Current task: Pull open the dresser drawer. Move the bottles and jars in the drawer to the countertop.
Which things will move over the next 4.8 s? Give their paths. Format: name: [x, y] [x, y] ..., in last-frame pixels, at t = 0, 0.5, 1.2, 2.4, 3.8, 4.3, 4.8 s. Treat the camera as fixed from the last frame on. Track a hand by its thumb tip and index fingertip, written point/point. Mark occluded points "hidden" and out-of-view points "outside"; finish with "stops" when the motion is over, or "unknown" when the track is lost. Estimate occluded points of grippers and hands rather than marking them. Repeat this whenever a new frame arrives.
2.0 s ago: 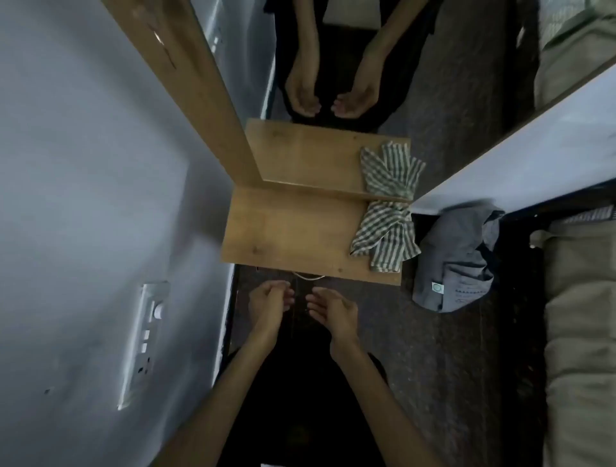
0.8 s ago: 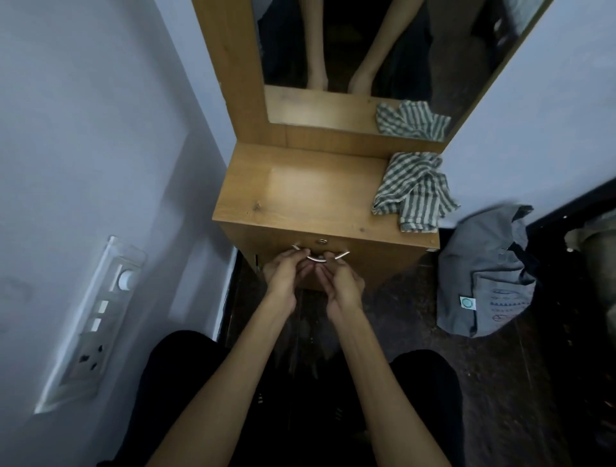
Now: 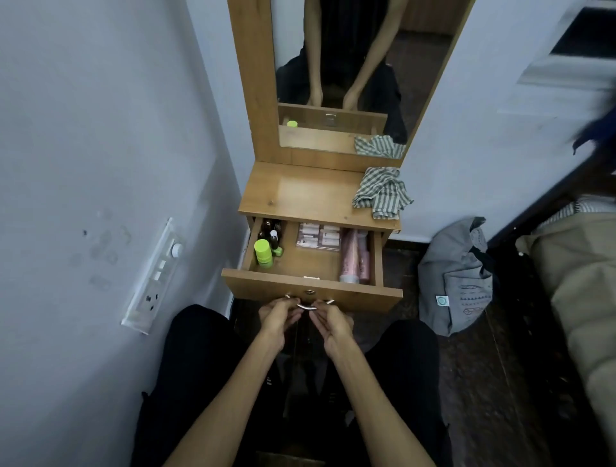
wooden drawer with metal handle: [312, 268] [310, 281] [312, 285] stops
lime green bottle: [263, 253] [263, 253] [263, 253] [258, 283] [264, 213] [264, 173] [262, 156]
green nail polish with black cap: [277, 250] [277, 250] [277, 250] hidden [269, 214] [270, 165] [269, 147]
left hand: [298, 302]/[296, 300] [294, 335]/[291, 332] [278, 347]/[281, 350] [260, 280]/[250, 274] [263, 206]/[257, 201] [265, 162]/[257, 158] [263, 144]/[254, 141]
right hand: [314, 306]/[317, 304] [311, 340]/[314, 335] [316, 349]/[313, 356] [262, 276]/[270, 267] [274, 206]/[276, 208] [274, 161]/[275, 165] [271, 145]/[274, 150]

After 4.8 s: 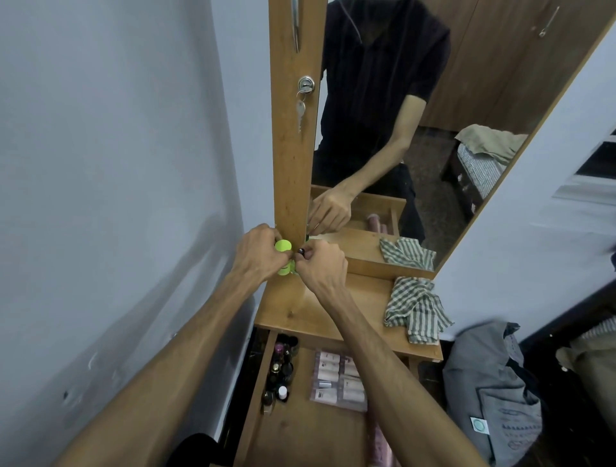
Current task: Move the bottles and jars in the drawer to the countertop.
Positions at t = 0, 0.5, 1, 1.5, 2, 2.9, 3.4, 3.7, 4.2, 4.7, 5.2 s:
beige nail polish with black cap: [268, 403] [268, 403] [268, 403] [268, 403] [268, 403] [269, 411] [271, 393] [275, 324] [267, 277] [274, 271] [274, 271]
dark nail polish with white cap: [283, 394] [283, 394] [283, 394] [283, 394] [283, 394] [286, 398] [289, 382] [287, 325] [283, 274] stops
left hand: [290, 252]/[280, 247] [287, 248]/[277, 243] [287, 251]/[272, 236] [281, 308]/[282, 307] [269, 395]/[269, 389] [272, 407]/[268, 399] [274, 376]/[271, 370] [276, 317]/[274, 313] [270, 269]/[267, 266] [275, 261]/[273, 258] [277, 268]/[271, 256]
right hand: [299, 255]/[301, 260] [299, 248]/[299, 247] [299, 253]/[302, 244] [293, 311]/[294, 309] [287, 388]/[287, 384] [286, 405]/[292, 413] [294, 383]/[293, 379] [289, 323]/[289, 321] [286, 271]/[283, 264] [287, 267]/[284, 261] [286, 267]/[289, 259]

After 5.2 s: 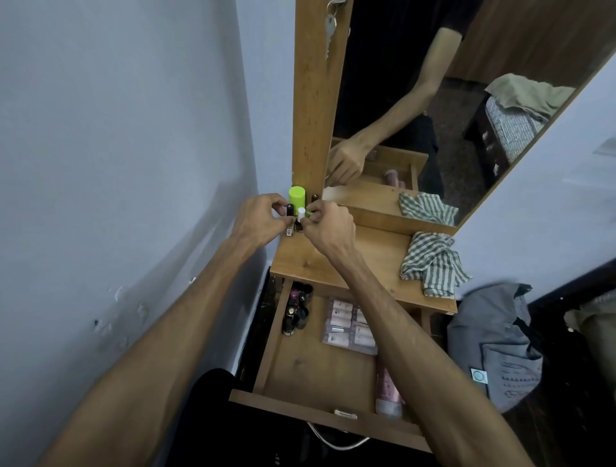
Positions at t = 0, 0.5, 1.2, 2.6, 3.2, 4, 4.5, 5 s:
small dark bottle with blue-white label: [289, 325] [289, 325] [288, 321] [301, 287] [304, 232] stops
tall black bottle: [301, 319] [301, 319] [301, 315] [317, 283] [317, 223] [314, 207] [314, 213] [314, 213]
left hand: [294, 218]/[287, 206] [287, 279]/[293, 278] [292, 328]/[290, 319] [302, 277]/[299, 276] [304, 224]/[299, 224] [308, 221]/[302, 217] [307, 232]/[300, 229] [293, 302]/[292, 298]
right hand: [303, 217]/[306, 209] [308, 277]/[305, 275] [300, 320]/[308, 315] [316, 282]/[323, 277] [318, 221]/[322, 221] [310, 212]/[318, 208] [321, 230]/[320, 226] [308, 295]/[305, 288]

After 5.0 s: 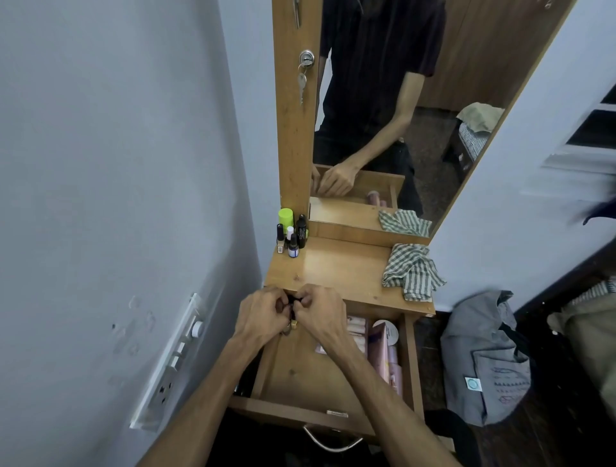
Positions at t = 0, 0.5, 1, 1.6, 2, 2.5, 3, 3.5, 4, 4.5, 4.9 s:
gold glitter nail polish: [285, 325] [285, 325] [284, 323] [288, 334] [288, 341] [287, 311] [273, 257] [276, 248] stops
yellow nail polish with dark cap: [294, 322] [294, 322] [296, 321] [302, 329] [305, 332] [305, 313] [290, 260] [287, 254] stops
left hand: [286, 311]/[285, 308] [290, 322]/[286, 318] [288, 325]/[282, 315] [293, 336]/[285, 327] [294, 344]/[287, 335] [290, 314]/[286, 307] [278, 262]/[277, 250] [279, 251]/[279, 238] [280, 257]/[274, 237] [283, 304]/[282, 302] [290, 310]/[289, 302]
right hand: [299, 304]/[295, 298] [295, 311]/[297, 306] [299, 316]/[302, 315] [305, 322]/[309, 321] [309, 325]/[317, 331] [309, 305]/[312, 303] [293, 253]/[292, 251] [289, 245]/[289, 244] [294, 255]/[293, 244] [304, 300]/[301, 299] [303, 313]/[304, 302]

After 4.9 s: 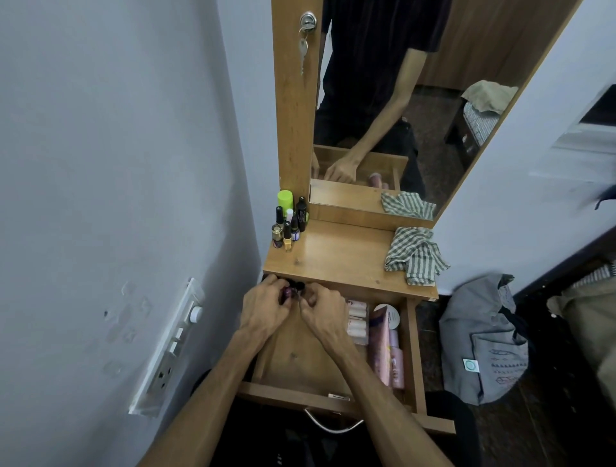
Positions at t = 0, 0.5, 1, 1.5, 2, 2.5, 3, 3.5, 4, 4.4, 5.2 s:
pale pink nail polish with black cap: [283, 305] [283, 307] [283, 303] [285, 309] [286, 311] [280, 266] [275, 243] stops
red nail polish with pink cap: [289, 294] [288, 292] [289, 292] [296, 298] [299, 304] [292, 269] [283, 249] [282, 247] stops
left hand: [290, 294]/[289, 287] [288, 305]/[281, 302] [284, 306]/[281, 299] [287, 311]/[282, 302] [295, 313]/[286, 309] [286, 269]/[280, 261] [276, 248]/[273, 239] [278, 246]/[274, 236] [274, 266]/[271, 264] [291, 295]/[291, 284] [291, 294]/[290, 282]
right hand: [303, 297]/[304, 286] [288, 294]/[291, 281] [291, 296]/[287, 284] [300, 299]/[296, 288] [302, 304]/[304, 298] [295, 259]/[296, 257] [284, 242]/[283, 236] [282, 240]/[285, 231] [297, 261]/[294, 256] [305, 299]/[304, 294] [297, 289]/[306, 293]

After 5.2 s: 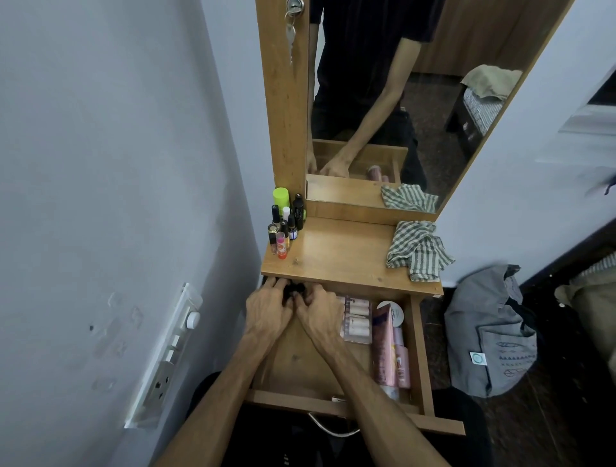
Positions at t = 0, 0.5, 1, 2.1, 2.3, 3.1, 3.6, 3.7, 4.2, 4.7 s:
brown nail polish with wide black cap: [288, 293] [286, 297] [285, 300] [269, 254] stops
mauve nail polish with wide black cap: [299, 291] [303, 297] [303, 298] [282, 257] stops
left hand: [291, 295]/[289, 283] [292, 298]/[289, 292] [289, 307]/[283, 300] [275, 256]/[268, 243] [276, 257]/[268, 244] [277, 270]/[260, 251] [271, 266]/[265, 259] [272, 265]/[264, 260] [271, 266]/[264, 257] [293, 308]/[294, 304]
right hand: [297, 290]/[306, 293] [301, 299]/[305, 291] [299, 301]/[306, 296] [280, 254]/[285, 250] [279, 254]/[284, 246] [286, 272]/[293, 251] [276, 264]/[284, 254] [278, 260]/[289, 255] [274, 263]/[290, 251] [325, 298]/[324, 299]

